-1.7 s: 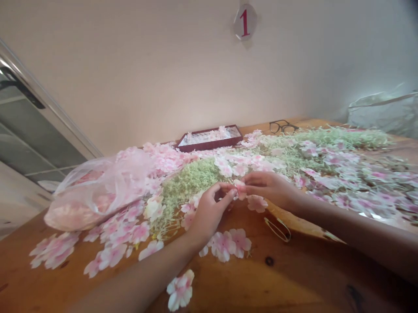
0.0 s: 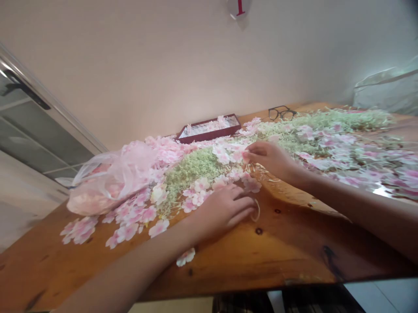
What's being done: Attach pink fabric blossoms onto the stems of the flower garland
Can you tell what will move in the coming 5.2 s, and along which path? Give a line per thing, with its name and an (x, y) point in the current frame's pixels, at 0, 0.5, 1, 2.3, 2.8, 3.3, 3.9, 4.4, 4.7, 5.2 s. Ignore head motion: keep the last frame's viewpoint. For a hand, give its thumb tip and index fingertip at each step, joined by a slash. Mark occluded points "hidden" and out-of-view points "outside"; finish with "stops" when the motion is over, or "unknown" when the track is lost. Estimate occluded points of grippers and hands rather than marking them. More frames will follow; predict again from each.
thin yellow-green flower stem: (255, 210) (226, 182) (228, 177) hidden hidden hidden hidden hidden hidden (250, 221)
small pink fabric blossom: (246, 156) (241, 161) (235, 174) (221, 175) (226, 179) (224, 177) hidden hidden hidden hidden
pale pink fabric blossom: hidden hidden hidden hidden hidden hidden hidden hidden (265, 130) (238, 145)
left hand: (254, 213)/(258, 210) (228, 179)/(231, 177) (228, 177)/(229, 177) (226, 176)/(224, 178) (228, 177)/(225, 180) (228, 177)/(225, 179) (218, 171)/(218, 171) (222, 174)/(222, 175) (227, 178)/(227, 179) (231, 184)/(234, 187)
right hand: (243, 154)/(245, 157) (240, 161)/(241, 165) (235, 171)/(236, 174) (238, 172)/(232, 166) unknown

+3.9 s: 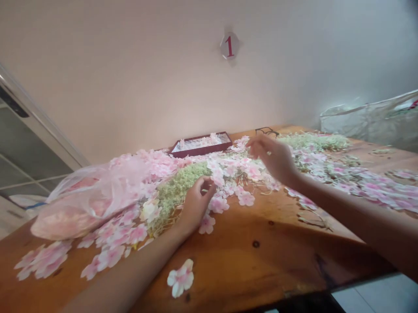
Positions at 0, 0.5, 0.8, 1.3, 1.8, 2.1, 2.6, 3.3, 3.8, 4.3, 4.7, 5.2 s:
pale pink fabric blossom: hidden hidden (255, 147) (232, 160) (226, 176) (227, 174) (237, 168) (231, 175) (226, 183) stops
left hand: (216, 184)/(215, 185) (220, 187)/(219, 188) (224, 192)/(225, 192) (229, 197)/(231, 200) (219, 183)/(216, 177) (208, 177)/(206, 177) (209, 178)/(207, 177) (211, 178)/(214, 180) (222, 186)/(221, 187) (222, 188)/(219, 181) (223, 188)/(222, 189) (220, 187)/(219, 188)
right hand: (257, 150)/(248, 152) (261, 155)/(262, 155) (253, 151)/(253, 148) (234, 157)/(235, 161) (228, 174)/(233, 177) (229, 174)/(234, 179) (240, 168)/(248, 172) (238, 171)/(237, 171) (231, 181)/(230, 186) (228, 186)/(232, 192) (229, 187)/(232, 190) (233, 180)/(233, 182)

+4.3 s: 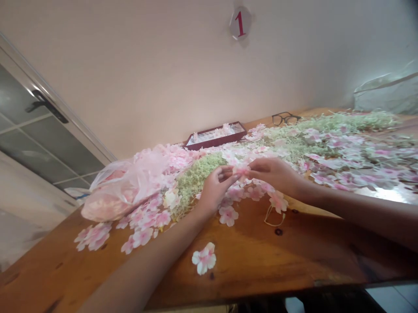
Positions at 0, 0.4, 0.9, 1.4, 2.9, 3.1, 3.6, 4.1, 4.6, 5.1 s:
thin yellow-green flower stem: (274, 216) (274, 216) (274, 216) (274, 216) (274, 216) (274, 216) (274, 216) (274, 216) (280, 214) (242, 184)
pale pink fabric blossom: (242, 171) (242, 172) (241, 172) (235, 170) (237, 173) (238, 173) (243, 175) (244, 170) (250, 163) (250, 159)
left hand: (239, 175)/(235, 169) (240, 175)/(238, 177) (237, 174)/(235, 176) (234, 172)/(233, 174) (240, 175)/(238, 178) (235, 170)/(239, 176) (239, 176)/(239, 175) (240, 176)/(239, 176) (281, 227)/(279, 218) (244, 177)/(248, 182)
right hand: (246, 173)/(249, 179) (246, 174)/(250, 177) (250, 167)/(250, 170) (263, 164)/(261, 166) (246, 174)/(242, 173) (246, 174)/(242, 172) (244, 172)/(242, 169) (243, 177)/(246, 176) (249, 165)/(251, 166) (250, 162)/(252, 163)

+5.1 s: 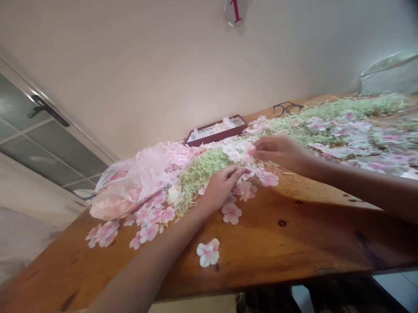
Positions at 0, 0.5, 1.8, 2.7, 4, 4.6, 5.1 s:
pale pink fabric blossom: (250, 151) (249, 161) (245, 163) (246, 162) (245, 173) hidden hidden
left hand: (245, 170)/(250, 175) (244, 169)/(246, 173) (239, 167)/(238, 166) (239, 168)/(237, 163) (250, 173)/(248, 173) (253, 181)/(258, 183) (249, 176)/(255, 177)
right hand: (251, 154)/(253, 156) (250, 161)/(251, 162) (248, 161)/(248, 163) (246, 162)/(249, 164) (303, 104)/(301, 114) (286, 133)/(290, 135) (291, 129)/(294, 136)

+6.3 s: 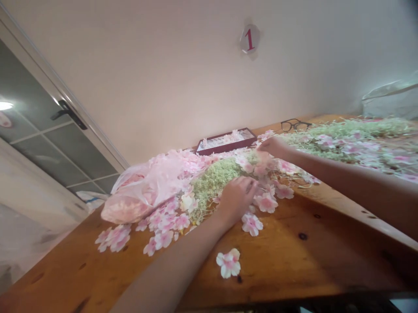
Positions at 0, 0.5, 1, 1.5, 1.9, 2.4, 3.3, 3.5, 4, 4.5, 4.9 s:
pale pink fabric blossom: (260, 155) (246, 160) (240, 167) (251, 159) (257, 170) (261, 165) (261, 177) (259, 176) (267, 165) (256, 175) (256, 173)
left hand: (257, 183)/(258, 187) (244, 170)/(240, 165) (239, 169)/(239, 171) (242, 169)/(241, 173) (251, 173)/(248, 174) (250, 173)/(251, 173) (259, 177)/(258, 177) (258, 176)/(257, 177) (256, 175)/(255, 176) (250, 169)/(255, 176) (258, 173)/(259, 176)
right hand: (258, 148)/(260, 151) (247, 158)/(246, 155) (244, 170)/(241, 163) (258, 160)/(257, 157) (266, 169)/(266, 171) (272, 157)/(272, 163) (266, 172)/(263, 174) (265, 174)/(263, 175) (274, 160)/(273, 162) (266, 180)/(262, 177) (267, 179)/(262, 176)

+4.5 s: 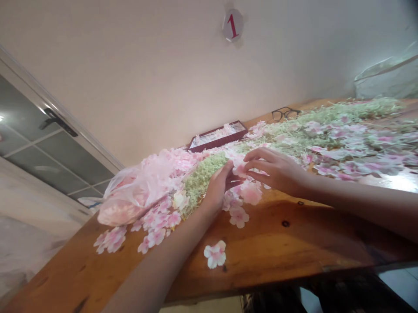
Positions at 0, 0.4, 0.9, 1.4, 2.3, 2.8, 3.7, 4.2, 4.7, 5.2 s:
left hand: (232, 163)/(239, 170) (241, 167)/(243, 170) (240, 167)/(242, 170) (242, 170)/(243, 171) (240, 171)/(238, 171) (238, 171)/(237, 172) (239, 171)/(237, 174) (247, 174)/(246, 177) (246, 173)/(247, 173) (251, 178)/(250, 176)
right hand: (249, 173)/(246, 170) (249, 172)/(246, 170) (248, 173)/(245, 167) (247, 169)/(252, 173) (255, 155)/(255, 155) (271, 160)/(268, 165) (256, 172)/(257, 172) (256, 174)/(258, 176) (254, 174)/(253, 175) (248, 179)/(242, 168)

